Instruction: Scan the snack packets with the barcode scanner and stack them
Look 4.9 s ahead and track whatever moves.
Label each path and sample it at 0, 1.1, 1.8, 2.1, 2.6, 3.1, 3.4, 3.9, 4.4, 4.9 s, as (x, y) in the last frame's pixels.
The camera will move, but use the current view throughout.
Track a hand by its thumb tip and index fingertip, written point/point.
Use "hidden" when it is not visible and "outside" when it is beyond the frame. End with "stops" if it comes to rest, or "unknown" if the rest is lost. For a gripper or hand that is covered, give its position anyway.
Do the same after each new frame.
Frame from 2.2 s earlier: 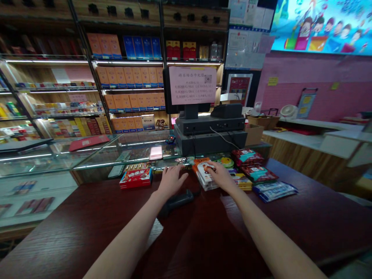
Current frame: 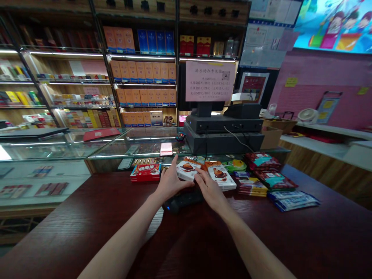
black handheld barcode scanner: (183, 201) (183, 201) (183, 201) (180, 204) (182, 201) (196, 194) (196, 194) (188, 202) (183, 206) (183, 204)
white and orange snack box: (188, 170) (171, 170) (170, 171) (170, 171) (170, 171) (169, 172) (169, 173) (170, 172) (171, 173) (175, 172)
left hand: (192, 184)/(177, 156) (157, 176)/(162, 168) (158, 178)/(160, 170) (158, 177)/(160, 169) (157, 177)/(160, 170) (157, 178)/(160, 171) (157, 179)/(160, 172) (157, 179)/(160, 171) (159, 179)/(161, 172) (168, 181)/(170, 175)
right hand: (196, 175)/(194, 169) (181, 174)/(179, 168) (187, 181)/(186, 170) (183, 216)/(177, 189) (185, 206)/(178, 191) (195, 202)/(189, 190) (196, 202)/(190, 190) (191, 208)/(183, 191) (185, 213)/(180, 195) (191, 183)/(190, 174)

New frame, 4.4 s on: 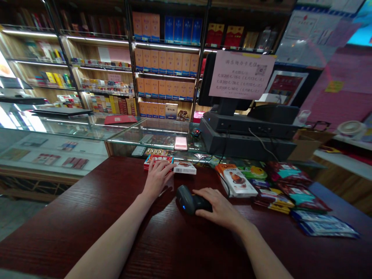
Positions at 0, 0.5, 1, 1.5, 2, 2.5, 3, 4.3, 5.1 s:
white and orange snack box: (185, 167) (190, 168) (196, 170) (197, 172) (198, 172) (198, 173) (193, 169) (157, 157) (158, 157)
left hand: (173, 172)/(176, 165) (182, 176)/(184, 170) (193, 179)/(194, 174) (182, 171)/(185, 166) (175, 173)/(179, 166) (178, 178)/(183, 173) (172, 170)/(172, 164) (138, 165)/(139, 158) (139, 168)/(140, 159)
right hand: (197, 211)/(192, 192) (206, 182)/(205, 173) (204, 180)/(202, 169) (207, 177)/(207, 171) (209, 179)/(211, 172) (211, 179)/(214, 173) (211, 176)/(211, 173) (172, 163)/(170, 161) (174, 165)/(171, 161)

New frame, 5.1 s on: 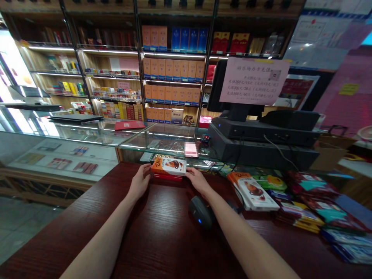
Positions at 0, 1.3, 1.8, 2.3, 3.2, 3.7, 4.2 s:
white and orange snack box: (253, 190) (253, 190) (253, 190) (253, 190) (255, 189) (259, 190) (244, 180)
left hand: (150, 176)/(151, 166) (159, 175)/(165, 169) (186, 176)/(192, 173) (211, 182)/(216, 178) (246, 196)/(249, 185) (249, 195)/(253, 182) (219, 184)/(229, 173)
right hand: (185, 173)/(182, 169) (207, 183)/(202, 175) (233, 184)/(227, 176) (251, 190)/(256, 180) (266, 190)/(267, 185) (275, 186)/(270, 183) (266, 183)/(249, 181)

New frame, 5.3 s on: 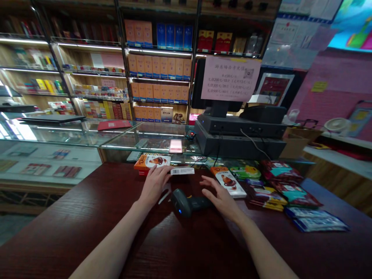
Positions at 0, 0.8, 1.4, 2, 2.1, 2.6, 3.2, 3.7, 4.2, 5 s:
black handheld barcode scanner: (188, 204) (189, 202) (206, 192) (206, 195) (205, 195) (204, 197) (194, 208) stops
white and orange snack box: (183, 170) (181, 171) (181, 170) (181, 170) (181, 170) (181, 170) (181, 170) (183, 172) (192, 176) (187, 171)
left hand: (170, 176)/(174, 170) (171, 177)/(174, 170) (170, 176)/(173, 168) (168, 174)/(171, 169) (168, 174)/(171, 169) (168, 174)/(170, 169) (168, 176)/(172, 171) (172, 178)/(176, 171) (172, 178)/(178, 172) (171, 175)/(165, 160)
right hand: (203, 190)/(201, 177) (196, 211)/(190, 194) (211, 203)/(206, 184) (212, 206)/(206, 193) (212, 206)/(205, 193) (210, 209)/(203, 194) (203, 221)/(195, 201) (206, 191)/(202, 185) (212, 180)/(212, 173) (211, 178)/(209, 172)

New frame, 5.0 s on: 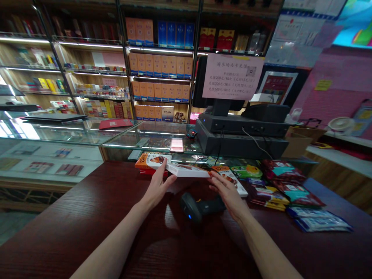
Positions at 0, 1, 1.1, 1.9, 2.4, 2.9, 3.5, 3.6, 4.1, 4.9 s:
white and orange snack box: (188, 170) (156, 159) (155, 159) stops
left hand: (172, 174)/(166, 159) (134, 161)/(136, 161) (134, 161)/(137, 161) (133, 164)/(138, 160) (133, 164)/(136, 160) (134, 164)/(136, 161) (135, 163)/(136, 160) (135, 163)/(136, 160) (135, 161)/(131, 154) (192, 168)/(197, 164)
right hand: (212, 177)/(209, 171) (170, 170)/(172, 160) (168, 169)/(171, 158) (166, 173)/(166, 162) (165, 173)/(166, 162) (166, 174)/(166, 162) (168, 174)/(170, 163) (169, 174)/(171, 164) (193, 174)/(192, 165) (233, 183)/(229, 171)

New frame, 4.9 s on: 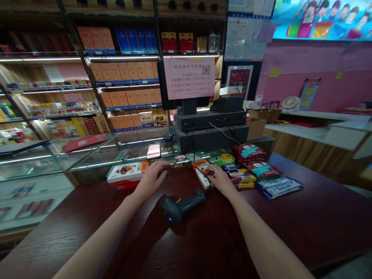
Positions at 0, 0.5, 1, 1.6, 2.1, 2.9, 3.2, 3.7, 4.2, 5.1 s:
white and orange snack box: (204, 173) (204, 173) (204, 171) (203, 170) (206, 171) (200, 173) (189, 172) (175, 173) (163, 178) (160, 180)
left hand: (165, 171)/(170, 166) (191, 174)/(199, 169) (200, 182)/(206, 175) (207, 181)/(201, 177) (206, 181)/(204, 175) (183, 169)/(189, 156) (176, 169)/(182, 163) (156, 174)/(158, 169) (146, 182)/(147, 177) (149, 186)/(150, 176)
right hand: (210, 175)/(205, 165) (207, 176)/(205, 165) (207, 176)/(206, 166) (205, 175)/(210, 168) (213, 170)/(210, 160) (209, 174)/(200, 163) (202, 177)/(189, 166) (194, 181)/(194, 158) (186, 181)/(185, 166) (177, 182)/(172, 178)

